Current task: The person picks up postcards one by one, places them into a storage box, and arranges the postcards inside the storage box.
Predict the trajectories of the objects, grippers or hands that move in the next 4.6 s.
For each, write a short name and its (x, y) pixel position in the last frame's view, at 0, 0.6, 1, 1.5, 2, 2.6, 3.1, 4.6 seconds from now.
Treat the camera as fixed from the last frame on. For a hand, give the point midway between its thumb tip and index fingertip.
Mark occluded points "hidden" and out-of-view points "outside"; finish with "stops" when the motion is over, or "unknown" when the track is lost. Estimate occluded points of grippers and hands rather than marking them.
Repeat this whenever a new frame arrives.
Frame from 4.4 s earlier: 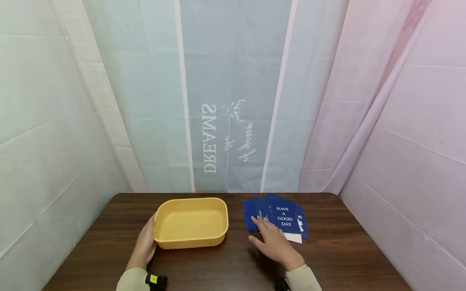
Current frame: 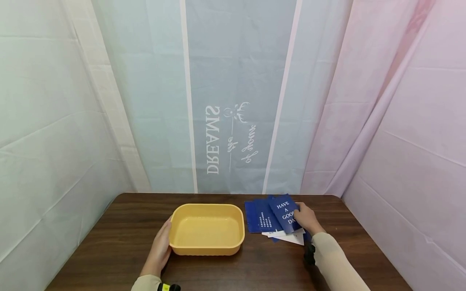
blue HAVE A GOOD DAY postcard: (287, 213) (278, 210) (260, 209) (236, 202) (217, 206) (207, 224) (207, 231) (207, 235)
right hand: (301, 208) (289, 204) (269, 199) (242, 190) (222, 195) (210, 212) (212, 226) (213, 228)

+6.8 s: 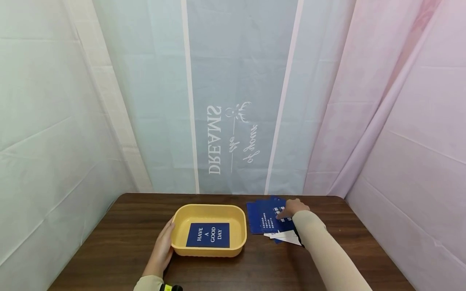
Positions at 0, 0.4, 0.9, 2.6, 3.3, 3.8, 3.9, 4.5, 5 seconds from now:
blue postcard with two rows of large Chinese characters: (283, 215) (283, 215) (283, 215) hidden (268, 200) (253, 198) (248, 198) (228, 204) (215, 209)

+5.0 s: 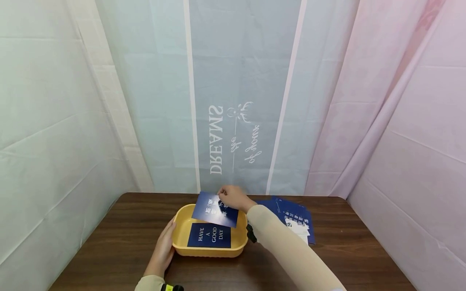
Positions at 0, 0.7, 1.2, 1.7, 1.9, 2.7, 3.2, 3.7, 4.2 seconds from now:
blue postcard with two rows of large Chinese characters: (216, 209) (208, 221) (206, 229) (207, 232) stops
right hand: (221, 197) (212, 209) (209, 217) (209, 225) (209, 227) (213, 229) (212, 227) (215, 218) (232, 209)

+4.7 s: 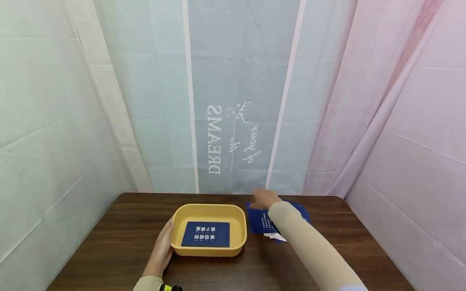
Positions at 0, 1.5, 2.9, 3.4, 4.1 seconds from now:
blue postcard with several lines of small Chinese text: (267, 217) (270, 215) (270, 214) (271, 207) (262, 199)

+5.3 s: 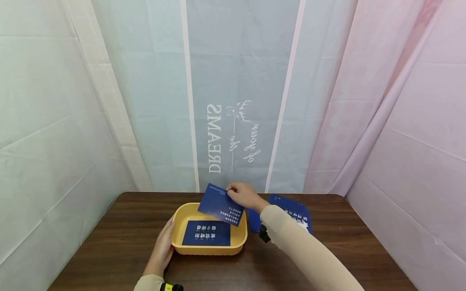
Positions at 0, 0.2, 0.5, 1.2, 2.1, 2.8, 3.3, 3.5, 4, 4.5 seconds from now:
blue postcard with several lines of small Chinese text: (222, 205) (217, 211) (215, 215) (220, 225) (220, 232) stops
right hand: (229, 194) (223, 199) (219, 204) (222, 213) (225, 222) (226, 222) (226, 223) (225, 220) (227, 223) (231, 221)

